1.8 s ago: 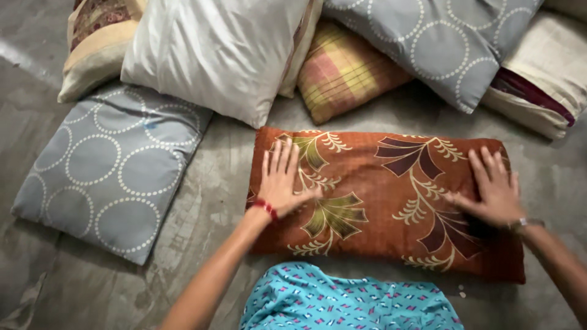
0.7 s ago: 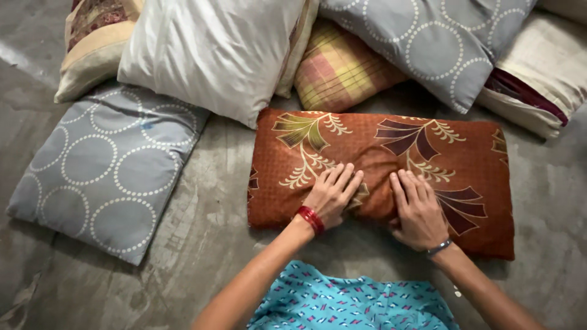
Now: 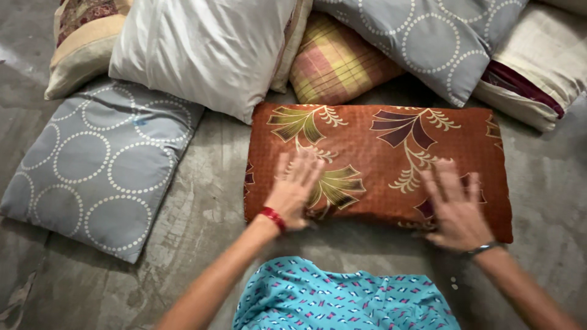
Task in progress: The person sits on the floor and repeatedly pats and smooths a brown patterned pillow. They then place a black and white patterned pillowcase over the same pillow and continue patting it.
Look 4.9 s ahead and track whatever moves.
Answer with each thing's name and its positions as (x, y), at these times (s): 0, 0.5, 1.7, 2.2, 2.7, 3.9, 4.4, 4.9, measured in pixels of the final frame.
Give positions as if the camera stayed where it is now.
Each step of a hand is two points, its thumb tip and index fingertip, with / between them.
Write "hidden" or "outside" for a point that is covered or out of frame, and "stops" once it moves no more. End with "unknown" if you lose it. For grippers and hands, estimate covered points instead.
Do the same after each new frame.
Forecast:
left hand: (302, 216)/(319, 159) (291, 181)/(277, 142) (348, 198)/(325, 143) (378, 199)/(400, 178) (384, 222)/(386, 183) (327, 147)/(327, 141) (328, 135)/(319, 109) (297, 150)/(281, 125)
right hand: (421, 232)/(428, 167) (469, 199)/(472, 161) (460, 130)/(467, 125) (393, 91)/(389, 114) (345, 106)/(349, 128) (407, 146)/(414, 143) (432, 127)/(446, 117) (461, 158)/(477, 134)

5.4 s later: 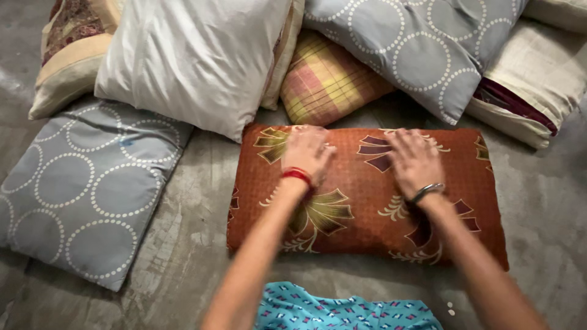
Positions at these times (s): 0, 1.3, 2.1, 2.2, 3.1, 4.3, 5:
brown floral patterned pillow: (367, 192) (364, 197) (367, 196) (367, 195) (368, 194) (363, 202) (362, 207)
left hand: (332, 150)/(325, 131) (304, 192)/(291, 164) (254, 180)/(238, 159) (250, 171)/(236, 158) (289, 139)/(257, 122) (330, 149)/(315, 142) (346, 206)/(333, 171)
right hand: (392, 154)/(392, 131) (349, 211)/(357, 175) (493, 192)/(501, 176) (500, 189)/(501, 179) (450, 138)/(469, 133) (387, 147)/(401, 139) (356, 211)/(359, 180)

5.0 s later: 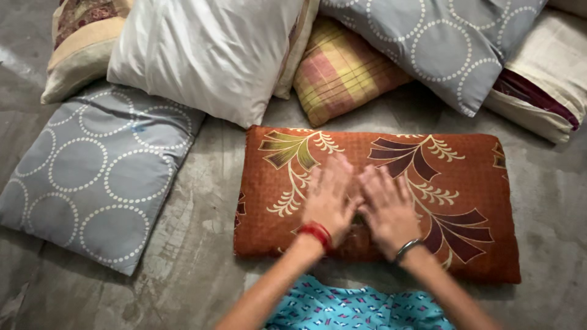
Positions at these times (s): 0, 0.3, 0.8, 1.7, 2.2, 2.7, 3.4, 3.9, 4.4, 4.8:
brown floral patterned pillow: (376, 200) (375, 201) (375, 196) (374, 180) stops
left hand: (359, 199)/(347, 163) (344, 204)/(333, 169) (353, 219)/(335, 180) (360, 193)/(346, 159) (318, 185)/(302, 155) (350, 158)/(339, 130) (361, 152)/(347, 123) (358, 157)/(348, 128) stops
right hand: (369, 204)/(373, 173) (406, 204)/(410, 173) (379, 220)/(390, 187) (405, 195)/(422, 168) (466, 201)/(478, 174) (387, 165)/(391, 138) (380, 161)/(384, 132) (383, 160)/(385, 134) (351, 172)/(363, 144) (490, 163)/(511, 152)

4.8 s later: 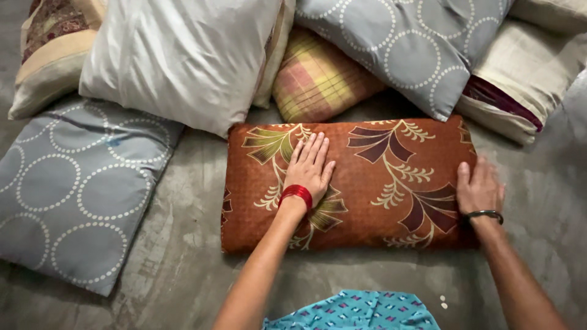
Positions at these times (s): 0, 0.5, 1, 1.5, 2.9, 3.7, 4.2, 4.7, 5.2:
brown floral patterned pillow: (353, 185) (353, 185) (353, 185) (353, 185) (361, 200) stops
left hand: (333, 163)/(325, 137) (326, 166)/(320, 141) (357, 166)/(342, 135) (351, 201)/(339, 165) (223, 199)/(239, 192) (292, 166)/(279, 141) (294, 165)/(280, 140) (330, 168)/(328, 143) (331, 166)/(327, 142)
right hand: (463, 163)/(482, 152) (388, 151)/(392, 125) (448, 182)/(471, 158) (378, 198)/(385, 168) (502, 218)/(483, 202) (335, 146)/(346, 125) (472, 164)/(488, 157) (337, 168)/(339, 141) (493, 183)/(504, 178)

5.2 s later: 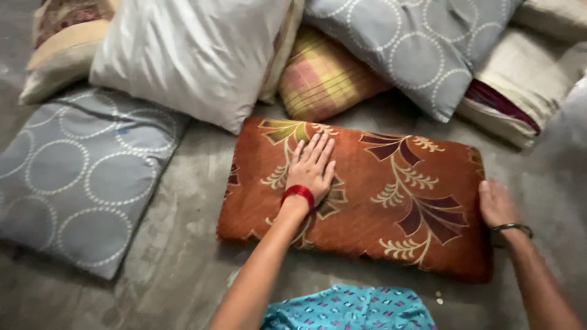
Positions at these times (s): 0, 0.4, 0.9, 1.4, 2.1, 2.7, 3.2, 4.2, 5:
left hand: (333, 162)/(330, 138) (332, 165)/(330, 141) (334, 165)/(330, 140) (365, 171)/(364, 144) (263, 154)/(241, 137) (285, 199)/(273, 168) (328, 171)/(310, 142) (263, 144)/(241, 126) (295, 131)/(286, 130)
right hand: (489, 185)/(500, 180) (333, 200)/(342, 167) (458, 189)/(474, 169) (381, 173)/(390, 149) (381, 175)/(389, 151) (383, 175)/(389, 151) (383, 175)/(389, 151) (380, 170)/(389, 150) (303, 179)/(311, 131)

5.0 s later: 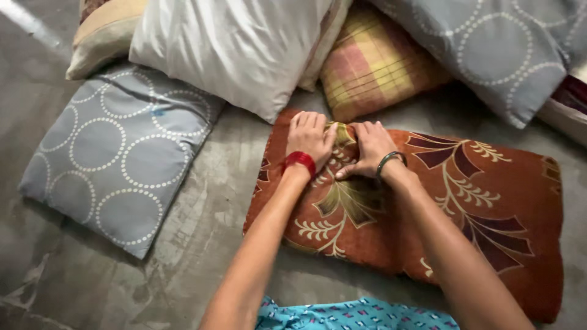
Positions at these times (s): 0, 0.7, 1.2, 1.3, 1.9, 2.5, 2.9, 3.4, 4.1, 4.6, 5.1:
brown floral patterned pillow: (404, 206) (405, 205) (404, 208) (403, 208) (398, 210) (401, 212) (401, 215) (403, 216) (404, 218) stops
left hand: (335, 126)/(325, 124) (362, 195)/(365, 131) (365, 187)/(369, 129) (390, 202)/(393, 130) (405, 209)/(407, 139) (402, 207)/(389, 131) (349, 197)/(351, 125) (340, 185)/(317, 119) (329, 162)/(283, 136) (272, 154)/(272, 139) (338, 214)/(307, 168)
right hand: (338, 179)/(352, 125) (389, 206)/(395, 129) (406, 204)/(408, 135) (431, 206)/(429, 132) (435, 207)/(450, 153) (465, 211)/(484, 155) (503, 226)/(506, 163) (508, 221)/(531, 171) (550, 216)/(539, 198) (579, 223)/(557, 213) (459, 260)/(491, 224)

